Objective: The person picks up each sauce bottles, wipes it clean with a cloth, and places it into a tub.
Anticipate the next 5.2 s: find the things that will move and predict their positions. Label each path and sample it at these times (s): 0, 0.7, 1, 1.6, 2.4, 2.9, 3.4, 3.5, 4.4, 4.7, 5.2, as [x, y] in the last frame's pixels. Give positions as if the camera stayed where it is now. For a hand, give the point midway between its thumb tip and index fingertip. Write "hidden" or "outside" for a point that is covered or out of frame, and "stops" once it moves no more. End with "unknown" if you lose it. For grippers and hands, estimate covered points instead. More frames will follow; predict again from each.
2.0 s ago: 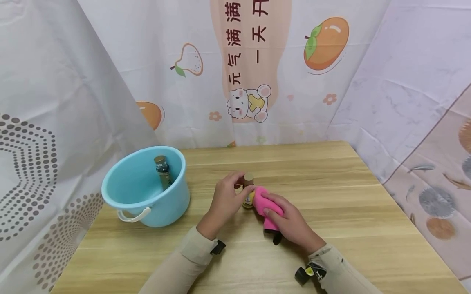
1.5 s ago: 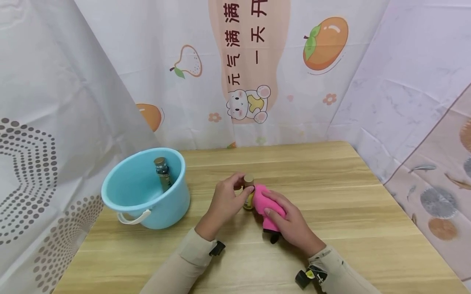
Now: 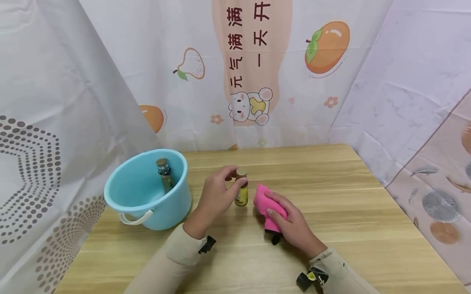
small sauce bottle with yellow label: [241, 189] [227, 179] [217, 174] [197, 164] [175, 149] [172, 152] [173, 161] [174, 163] [176, 172] [176, 173] [177, 176]
pink cleaning cloth with black edge: [269, 210] [269, 210] [270, 210] [269, 211] [269, 212] [269, 212] [268, 212] [269, 212] [268, 213] [269, 213] [285, 199]
left hand: [243, 175] [228, 160] [219, 152] [198, 140] [170, 124] [166, 128] [169, 142] [170, 146] [172, 161] [173, 163] [172, 167]
right hand: [266, 203] [265, 204] [265, 205] [264, 205] [263, 206] [263, 206] [262, 207] [262, 206] [262, 207] [262, 207] [281, 192]

